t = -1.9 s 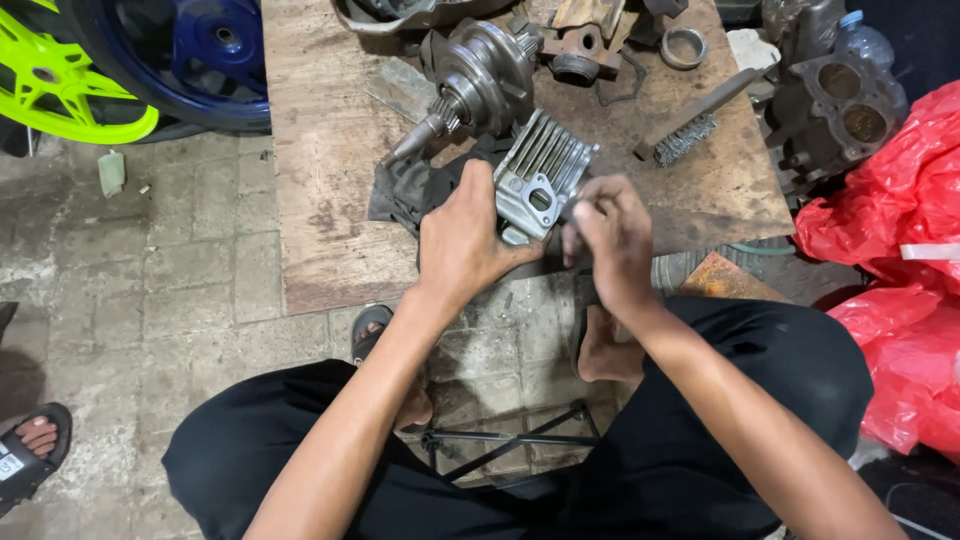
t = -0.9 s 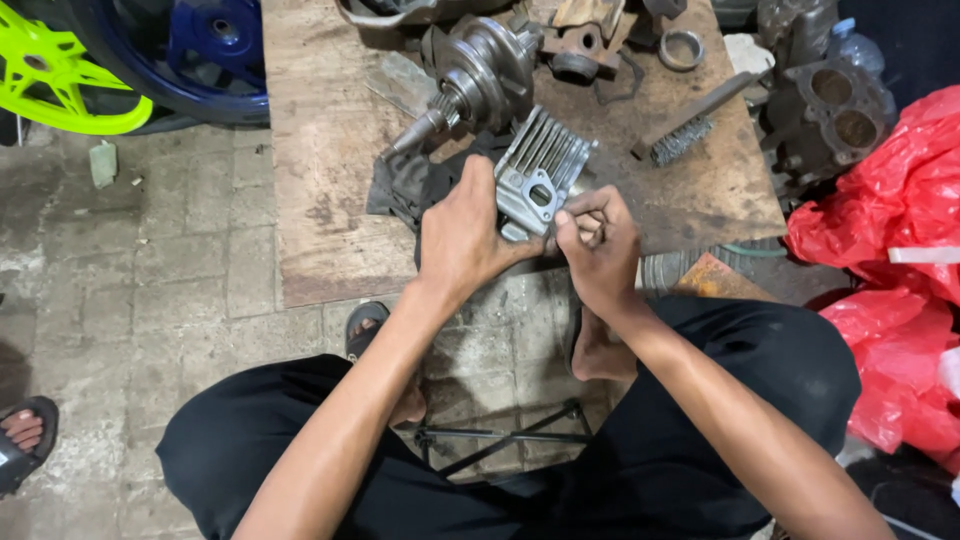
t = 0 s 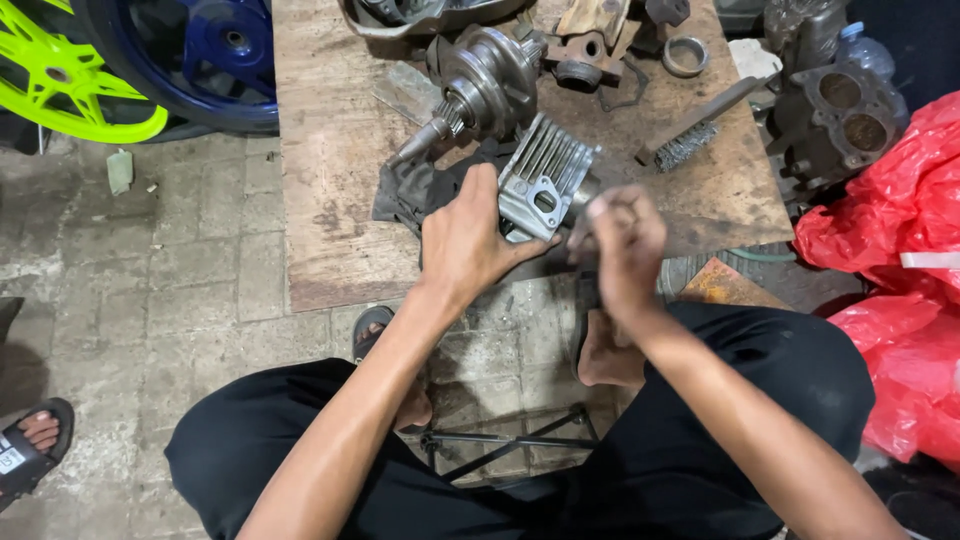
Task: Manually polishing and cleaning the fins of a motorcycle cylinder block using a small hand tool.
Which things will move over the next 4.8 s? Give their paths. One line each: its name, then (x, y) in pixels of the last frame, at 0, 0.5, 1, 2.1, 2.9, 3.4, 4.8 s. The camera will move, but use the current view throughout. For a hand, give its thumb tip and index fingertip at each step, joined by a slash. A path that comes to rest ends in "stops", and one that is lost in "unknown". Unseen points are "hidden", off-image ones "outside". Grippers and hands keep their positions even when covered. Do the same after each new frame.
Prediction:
right hand: (597, 201)/(597, 199) (583, 217)/(583, 207) (575, 224)/(576, 230) (563, 239)/(580, 244) (553, 231)/(580, 244) (539, 231)/(579, 230) (519, 230)/(561, 209)

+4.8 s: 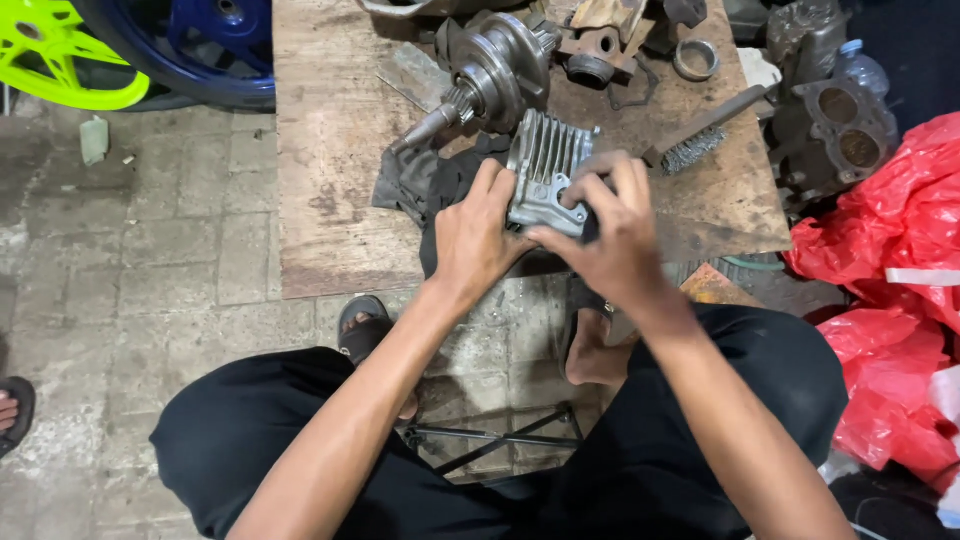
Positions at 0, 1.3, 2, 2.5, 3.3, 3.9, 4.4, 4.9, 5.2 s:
left hand: (545, 233)/(510, 195) (543, 240)/(509, 199) (538, 220)/(512, 199) (534, 214)/(514, 203) (541, 223)/(516, 209) (541, 223)/(512, 210) (534, 214)/(515, 208) (539, 224)/(505, 211) (552, 234)/(509, 211)
right hand: (527, 227)/(571, 208) (537, 238)/(576, 214) (502, 223)/(575, 207) (504, 220)/(576, 209) (511, 229)/(576, 211) (506, 221)/(576, 213) (500, 217)/(567, 209) (515, 224)/(569, 216) (559, 226)/(558, 206)

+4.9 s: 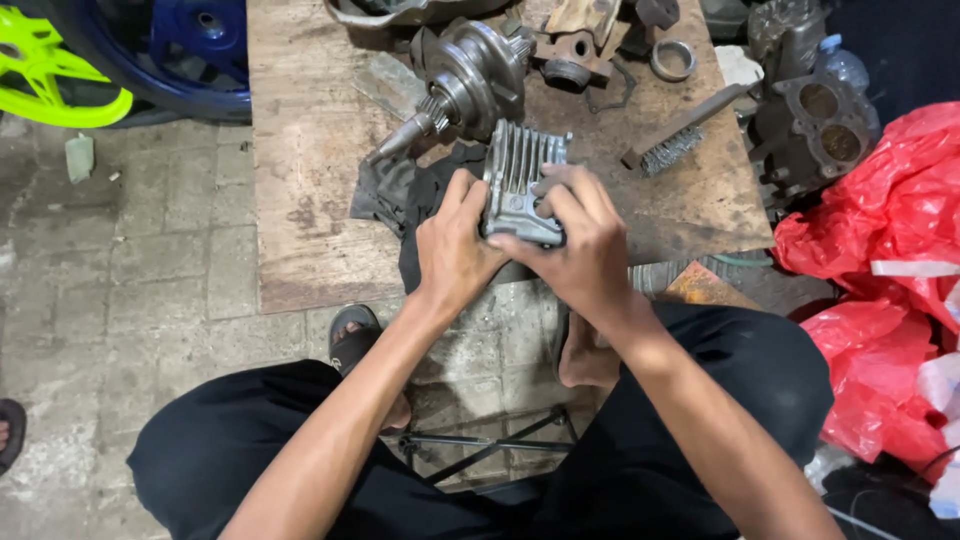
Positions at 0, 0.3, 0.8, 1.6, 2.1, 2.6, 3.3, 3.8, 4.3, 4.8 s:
left hand: (519, 228)/(484, 217) (532, 238)/(487, 216) (531, 238)/(486, 214) (520, 244)/(483, 193) (510, 237)/(481, 193) (511, 230)/(480, 202) (517, 235)/(481, 208) (521, 234)/(484, 210) stops
right hand: (491, 230)/(545, 219) (535, 230)/(533, 210) (540, 242)/(539, 233) (549, 244)/(535, 236) (499, 230)/(504, 222) (471, 227)/(486, 206) (505, 230)/(518, 219) (506, 232)/(515, 224) (493, 236)/(508, 224) (497, 230)/(503, 215)

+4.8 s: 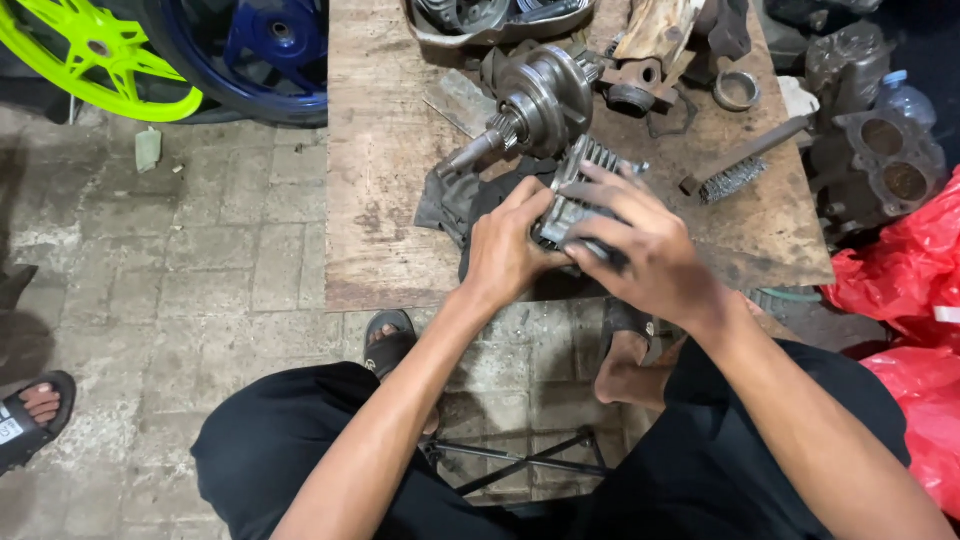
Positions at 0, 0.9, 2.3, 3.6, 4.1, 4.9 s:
left hand: (577, 253)/(551, 220) (581, 253)/(553, 217) (572, 233)/(553, 225) (575, 237)/(557, 213) (592, 246)/(559, 221) (588, 251)/(551, 224)
right hand: (563, 247)/(569, 232) (553, 244)/(550, 202) (547, 241)/(551, 223) (543, 248)/(543, 206) (563, 225)/(550, 202) (574, 235)/(564, 174)

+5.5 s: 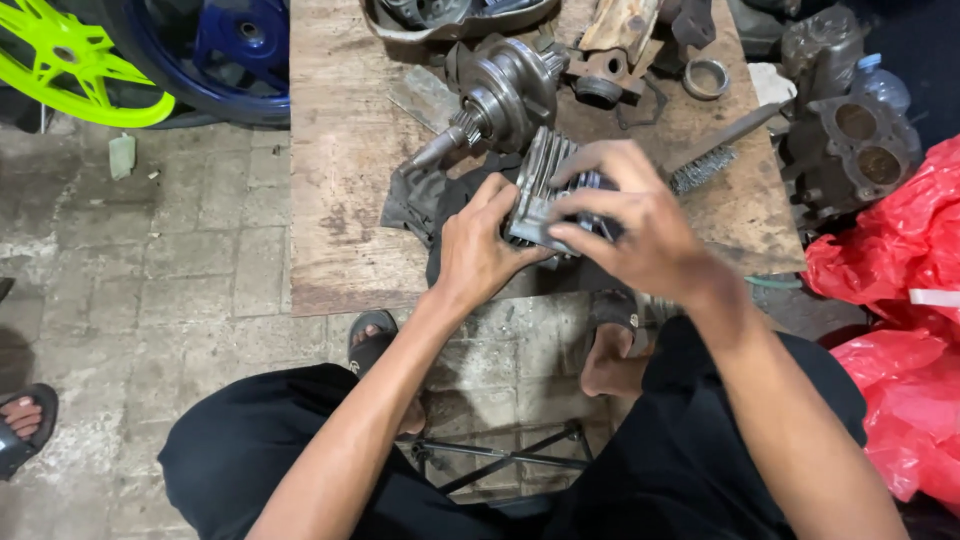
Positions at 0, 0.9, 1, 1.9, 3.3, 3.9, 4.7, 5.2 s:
left hand: (544, 256)/(532, 200) (530, 236)/(525, 206) (549, 244)/(533, 204) (544, 252)/(533, 207) (538, 255)/(529, 197) (538, 248)/(534, 186) (552, 252)/(526, 214) (554, 248)/(523, 219)
right hand: (549, 232)/(552, 221) (507, 246)/(525, 223) (518, 243)/(545, 236) (528, 238)/(546, 234) (519, 233)/(525, 210) (520, 236)/(513, 205) (523, 243)/(520, 210) (503, 241)/(517, 215)

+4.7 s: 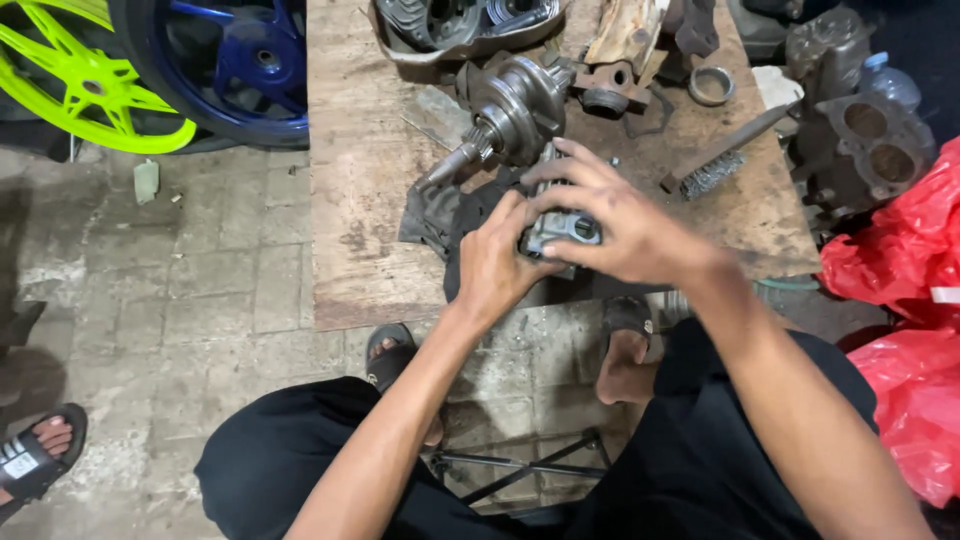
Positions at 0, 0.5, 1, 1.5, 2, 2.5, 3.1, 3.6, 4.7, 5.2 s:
left hand: (569, 258)/(544, 221) (571, 255)/(540, 227) (564, 248)/(544, 221) (565, 255)/(535, 229) (567, 254)/(532, 226) (568, 255)/(535, 228) (578, 258)/(535, 232) (561, 254)/(549, 200) (574, 258)/(538, 223) (573, 259)/(540, 220)
right hand: (542, 250)/(538, 218) (522, 248)/(535, 223) (517, 246)/(530, 221) (523, 246)/(535, 223) (540, 244)/(537, 221) (547, 245)/(537, 221) (539, 239)/(538, 199) (536, 247)/(537, 215) (541, 254)/(536, 217) (521, 250)/(534, 202)

